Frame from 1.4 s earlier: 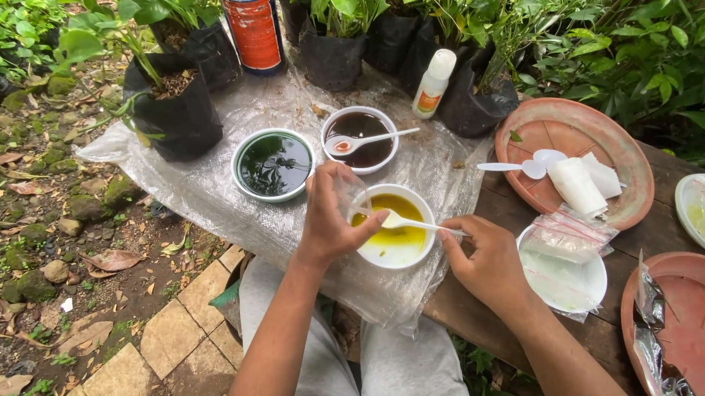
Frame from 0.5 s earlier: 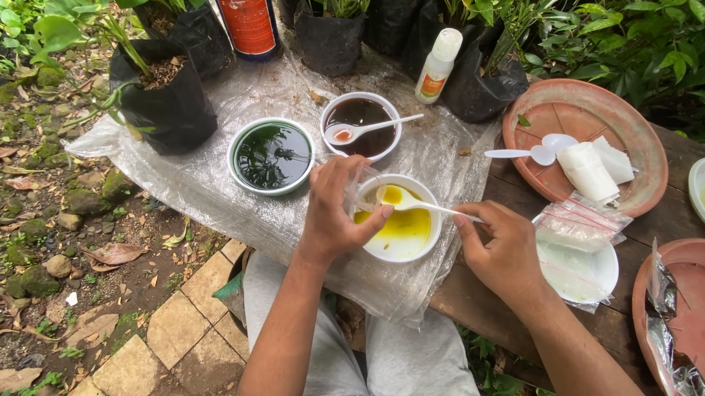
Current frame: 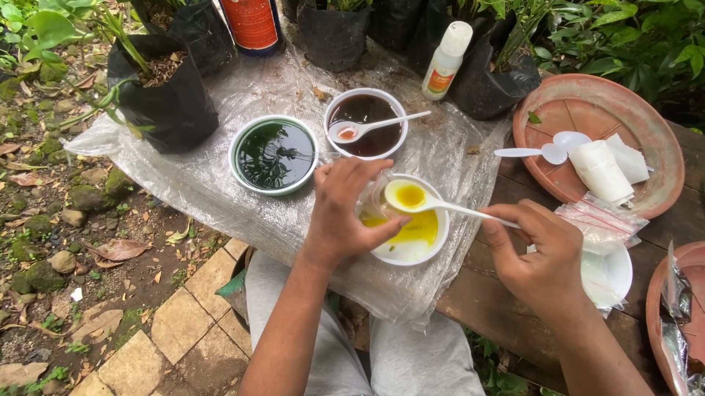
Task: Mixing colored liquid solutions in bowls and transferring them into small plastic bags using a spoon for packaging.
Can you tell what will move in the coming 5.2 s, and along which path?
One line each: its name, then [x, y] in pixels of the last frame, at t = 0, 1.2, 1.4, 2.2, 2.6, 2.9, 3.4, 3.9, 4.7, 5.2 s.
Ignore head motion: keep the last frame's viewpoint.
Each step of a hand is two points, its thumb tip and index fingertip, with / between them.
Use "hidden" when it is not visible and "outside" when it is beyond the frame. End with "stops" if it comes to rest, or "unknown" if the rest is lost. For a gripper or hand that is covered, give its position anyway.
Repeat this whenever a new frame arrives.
white plastic spoon: [443, 205] [435, 217] [422, 225] [427, 208] [426, 205] [433, 199] [439, 196] [402, 200] [432, 174] [434, 218]
small clear plastic cup: [376, 199] [360, 190] [365, 191] [366, 192] [365, 190] [369, 193] [369, 196] [365, 195] stops
left hand: [409, 220]/[392, 170] [389, 199]/[365, 167] [396, 207]/[369, 166] [399, 208]/[369, 164] [399, 209]/[365, 163] [404, 213]/[371, 168] [404, 216]/[371, 166] [406, 217]/[373, 172] [396, 212]/[360, 175] [398, 207]/[364, 170]
right hand: [484, 222]/[482, 215] [472, 223]/[466, 215] [454, 228]/[444, 221] [458, 214]/[454, 211] [460, 212]/[455, 208] [471, 209]/[464, 204] [482, 211]/[480, 201] [436, 208]/[432, 196] [475, 172]/[471, 171] [467, 215]/[457, 213]

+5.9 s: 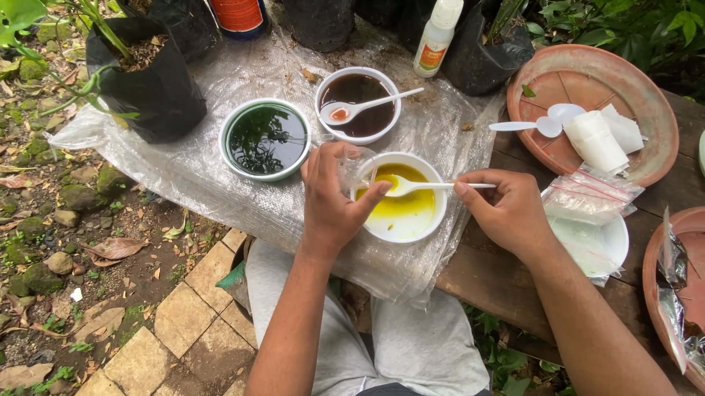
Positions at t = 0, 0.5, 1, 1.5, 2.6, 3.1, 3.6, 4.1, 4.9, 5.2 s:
white plastic spoon: [430, 186] [426, 181] [435, 168] [418, 171] [437, 167] [425, 201] [430, 184] [434, 177] [415, 170] [406, 176]
right hand: [461, 187]/[455, 185] [457, 182]/[452, 182] [475, 175]/[471, 174] [452, 181]/[447, 176] [475, 178]/[474, 170] [454, 197]/[446, 194] [462, 186]/[455, 183] [469, 180]/[465, 175] [451, 187]/[452, 178] [441, 198]/[445, 185]

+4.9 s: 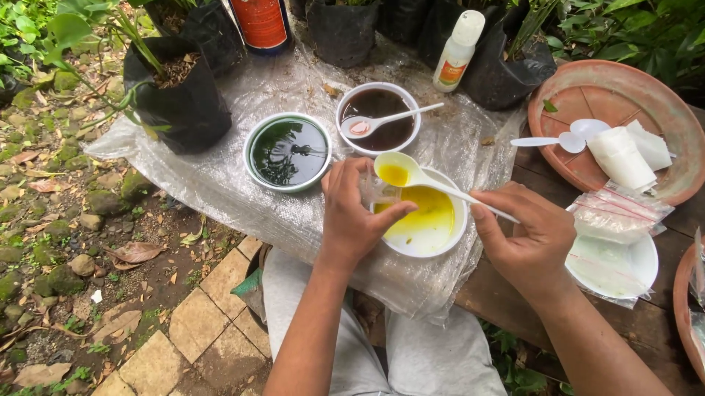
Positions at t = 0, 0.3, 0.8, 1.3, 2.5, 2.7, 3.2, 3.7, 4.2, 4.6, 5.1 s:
white plastic spoon: [436, 185] [427, 191] [446, 175] [449, 208] [466, 172] [443, 179] [422, 192] [460, 178] [454, 210] [451, 205] [447, 196]
right hand: [473, 203]/[474, 193] [463, 214]/[466, 201] [488, 201]/[482, 188] [479, 206]/[471, 200] [504, 185]/[500, 178] [480, 202]/[479, 191] [462, 218]/[459, 207] [507, 191]/[493, 189] [487, 206]/[481, 213] [485, 204]/[475, 201] [483, 197]/[475, 194]

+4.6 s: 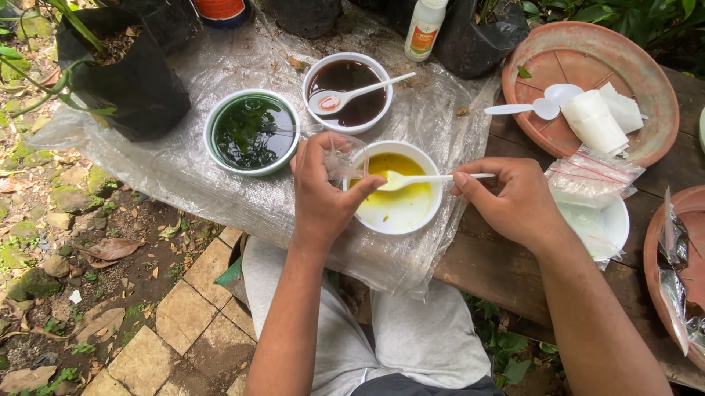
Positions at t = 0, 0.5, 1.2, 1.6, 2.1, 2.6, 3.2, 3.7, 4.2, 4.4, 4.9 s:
white plastic spoon: [426, 178] [422, 169] [441, 147] [409, 159] [392, 169] [436, 176] [424, 168] [432, 160] [419, 150] [404, 160] [397, 170]
right hand: [460, 175]/[450, 173] [458, 168]/[450, 166] [484, 155]/[476, 155] [450, 175]/[442, 164] [432, 192]/[429, 181] [475, 178]/[465, 174] [465, 169]/[454, 166] [475, 162]/[462, 157] [465, 172]/[452, 163] [448, 181]/[439, 169] [435, 198]/[431, 184]

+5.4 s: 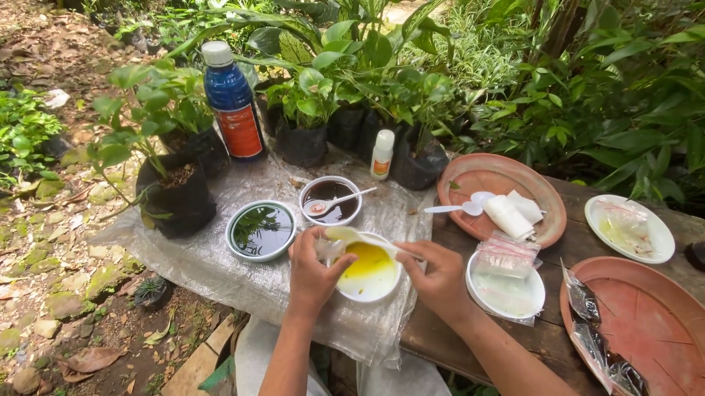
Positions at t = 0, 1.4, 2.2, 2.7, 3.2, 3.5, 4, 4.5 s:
white plastic spoon: [372, 242] [386, 251] [363, 237] [360, 243] [387, 252] [383, 257] [383, 249] [379, 231]
left hand: [361, 259]/[329, 237] [355, 250]/[327, 237] stops
right hand: [395, 254]/[394, 245] [411, 249]/[406, 247] [392, 247]/[387, 241] [389, 254]/[385, 244] [414, 250]/[411, 248] [406, 251]/[401, 251] [408, 248]/[405, 246] [409, 240]/[403, 235]

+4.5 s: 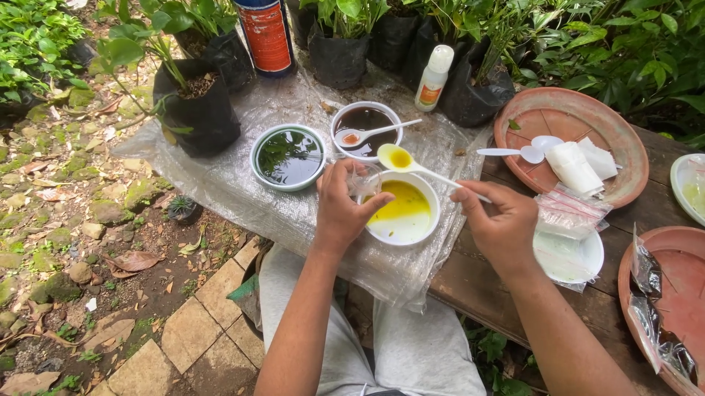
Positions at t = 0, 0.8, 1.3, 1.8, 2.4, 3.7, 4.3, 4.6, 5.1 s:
white plastic spoon: [427, 173] [415, 177] [426, 202] [422, 195] [430, 173] [451, 192] [432, 217] [434, 217] [425, 209]
small clear plastic cup: [363, 185] [363, 186] [361, 181] [361, 181] [363, 184] [341, 183] [338, 205] [339, 209] [348, 185]
left hand: [392, 194]/[361, 170] [393, 193]/[360, 171] [390, 192]/[360, 170] [388, 191]/[359, 171] [390, 193]/[360, 170] [371, 183]/[344, 171] [369, 210]/[338, 188] [377, 222]/[337, 186] [374, 191]/[349, 170]
right hand: [463, 186]/[455, 180] [450, 198]/[444, 185] [456, 199]/[451, 201] [452, 195]/[448, 192] [467, 183]/[462, 179] [486, 204]/[480, 202] [461, 221]/[458, 230] [460, 211]/[466, 236] [441, 214]/[449, 200]

